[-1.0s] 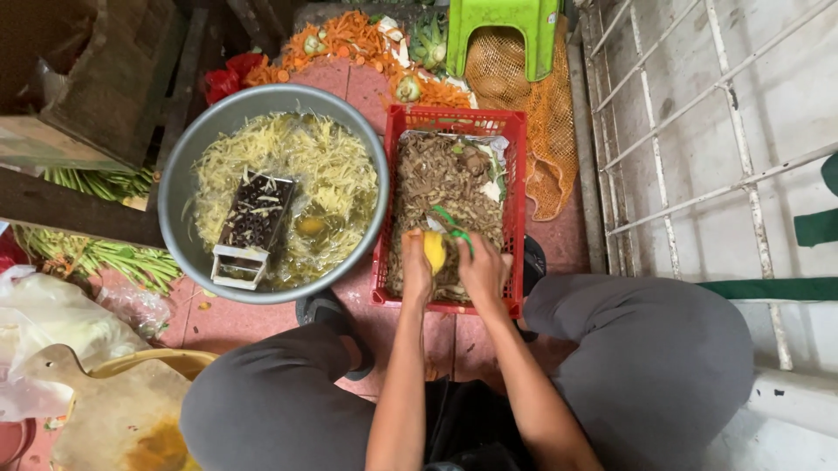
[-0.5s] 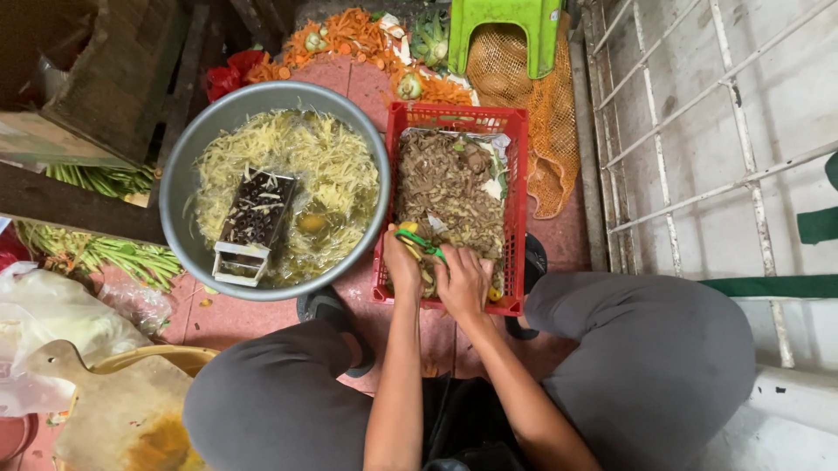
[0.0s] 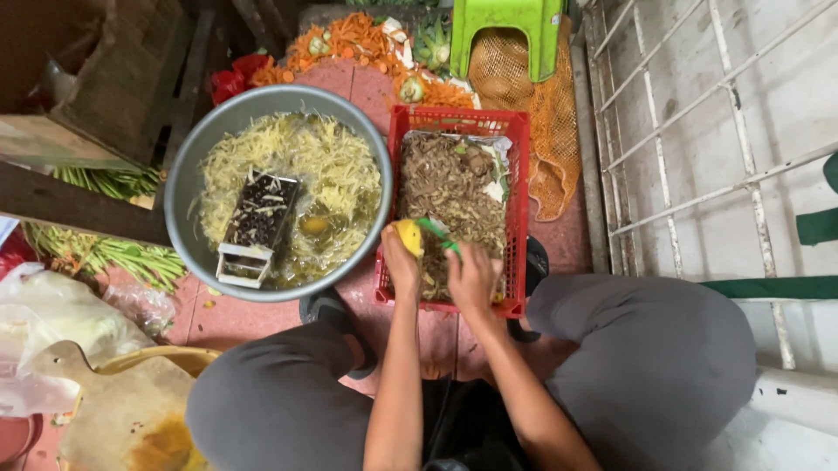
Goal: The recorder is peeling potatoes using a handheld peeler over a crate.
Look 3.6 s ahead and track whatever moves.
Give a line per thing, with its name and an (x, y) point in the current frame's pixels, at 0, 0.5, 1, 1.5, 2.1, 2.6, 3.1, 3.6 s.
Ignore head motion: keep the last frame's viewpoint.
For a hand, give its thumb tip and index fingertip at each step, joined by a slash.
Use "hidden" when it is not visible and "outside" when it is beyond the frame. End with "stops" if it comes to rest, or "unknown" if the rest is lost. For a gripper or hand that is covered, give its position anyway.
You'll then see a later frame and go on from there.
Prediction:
yellow partly peeled potato: (410, 237) (410, 236) (421, 239) (393, 240) (409, 233) (407, 233) (394, 240) (404, 238)
green and yellow peeler: (443, 238) (450, 237) (444, 244) (417, 253) (450, 231) (455, 227) (420, 249) (426, 248)
left hand: (389, 230)/(406, 228) (387, 229)/(408, 224) (398, 229)/(414, 227) (371, 235)/(389, 235) (387, 223)/(404, 222) (380, 222)/(401, 219) (369, 235)/(383, 232) (382, 225)/(405, 226)
right hand: (450, 250)/(454, 246) (436, 253)/(457, 236) (432, 252)/(435, 240) (426, 263)/(431, 252) (455, 245)/(461, 237) (459, 243)/(462, 235) (431, 257)/(434, 251) (433, 255)/(441, 246)

